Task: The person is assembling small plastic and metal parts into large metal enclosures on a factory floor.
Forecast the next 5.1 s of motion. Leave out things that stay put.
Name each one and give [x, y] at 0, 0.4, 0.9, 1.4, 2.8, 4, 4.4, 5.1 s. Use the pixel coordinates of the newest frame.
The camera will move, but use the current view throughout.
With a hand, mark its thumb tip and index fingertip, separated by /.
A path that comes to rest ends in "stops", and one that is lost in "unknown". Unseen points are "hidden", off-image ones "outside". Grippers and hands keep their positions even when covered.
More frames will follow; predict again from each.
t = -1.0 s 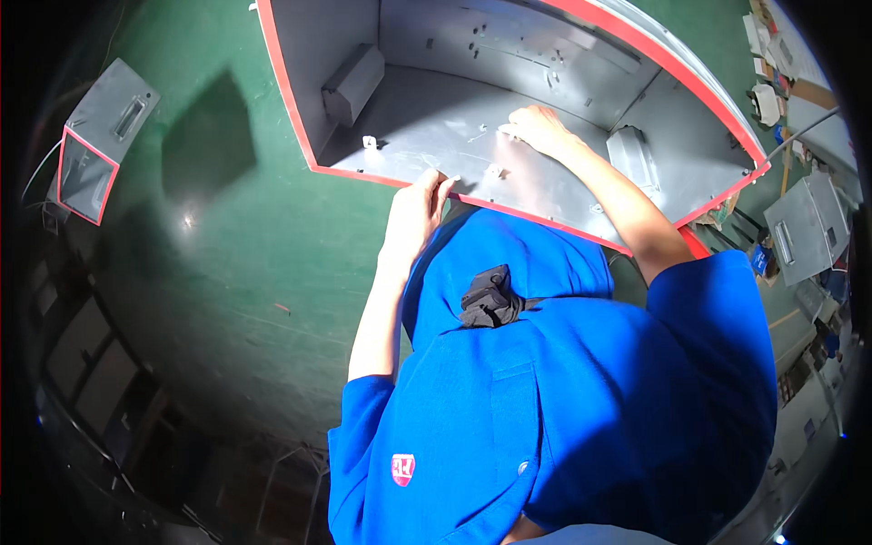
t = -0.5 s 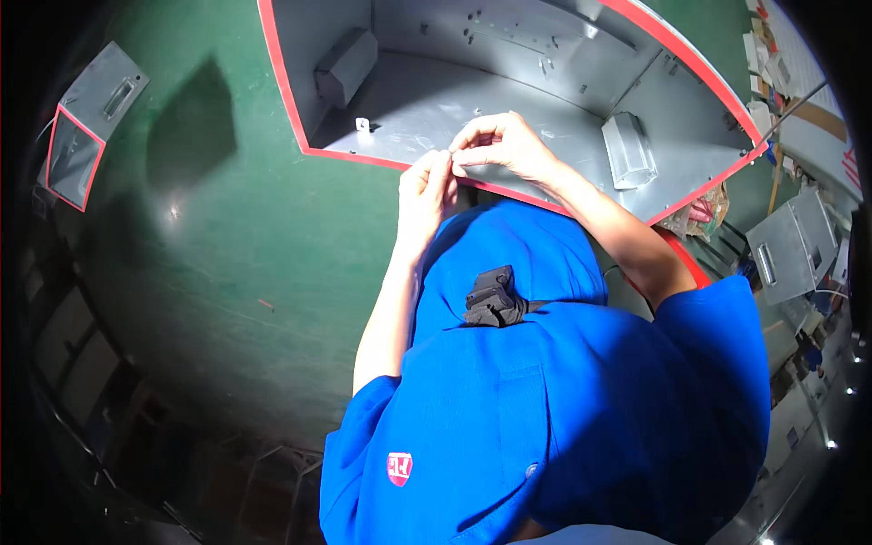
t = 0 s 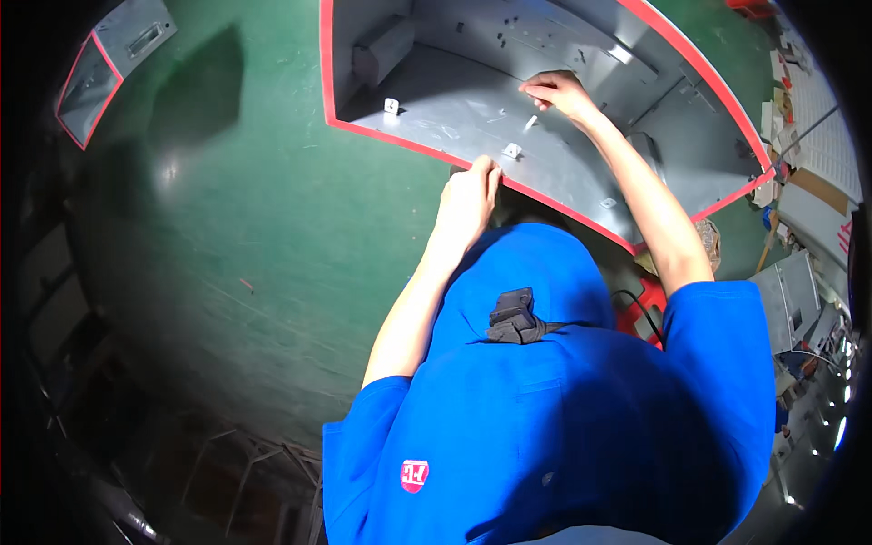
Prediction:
handful of small white plastic caps: hidden [471, 192] [485, 210] [488, 238] hidden hidden hidden [447, 257]
grey metal enclosure with red-taped rim: [531, 95] [531, 95] [531, 95] [531, 95] [542, 118] [539, 134] [537, 120] [550, 72]
left hand: [499, 171]/[492, 171] [449, 162]/[487, 157] [444, 189]/[481, 148] [440, 233]/[473, 184] [383, 207]/[385, 182] [377, 214]/[387, 190] [374, 215]/[383, 189] [466, 223]/[476, 222]
right hand: [527, 88]/[523, 89] [508, 93]/[509, 93] [498, 108]/[500, 107] [482, 179]/[474, 168] [385, 69]/[384, 58] [380, 77]/[391, 76] [368, 73]/[391, 80] [467, 255]/[483, 249]

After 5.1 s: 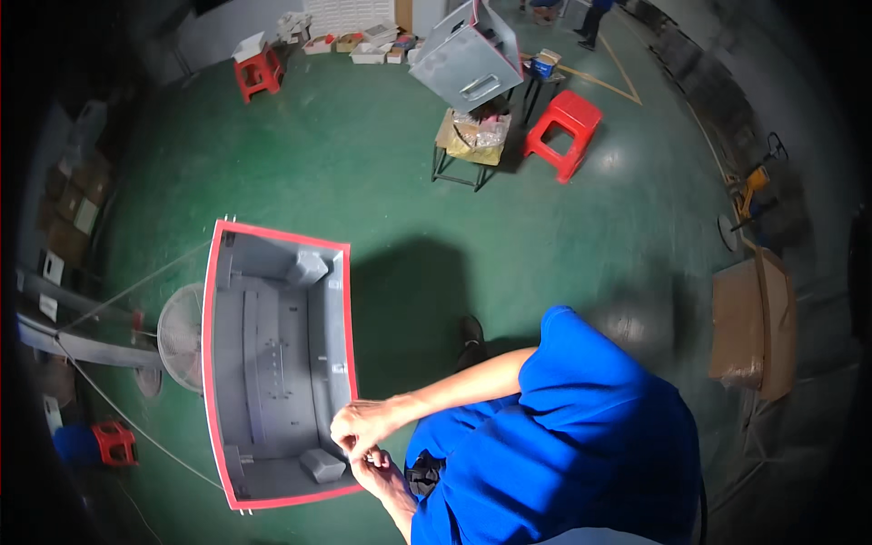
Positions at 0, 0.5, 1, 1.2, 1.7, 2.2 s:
handful of small white plastic caps: [376, 459] hidden hidden hidden [464, 122] hidden
left hand: [347, 444]/[351, 434] [399, 299]/[409, 297] [440, 208]/[451, 206] [445, 163]/[457, 162] [460, 112]/[471, 114] [460, 74]/[467, 74]
right hand: [354, 457]/[354, 443] [417, 312]/[418, 299] [460, 210]/[462, 206] [462, 162]/[465, 161] [476, 91]/[478, 90] [481, 35]/[483, 32]

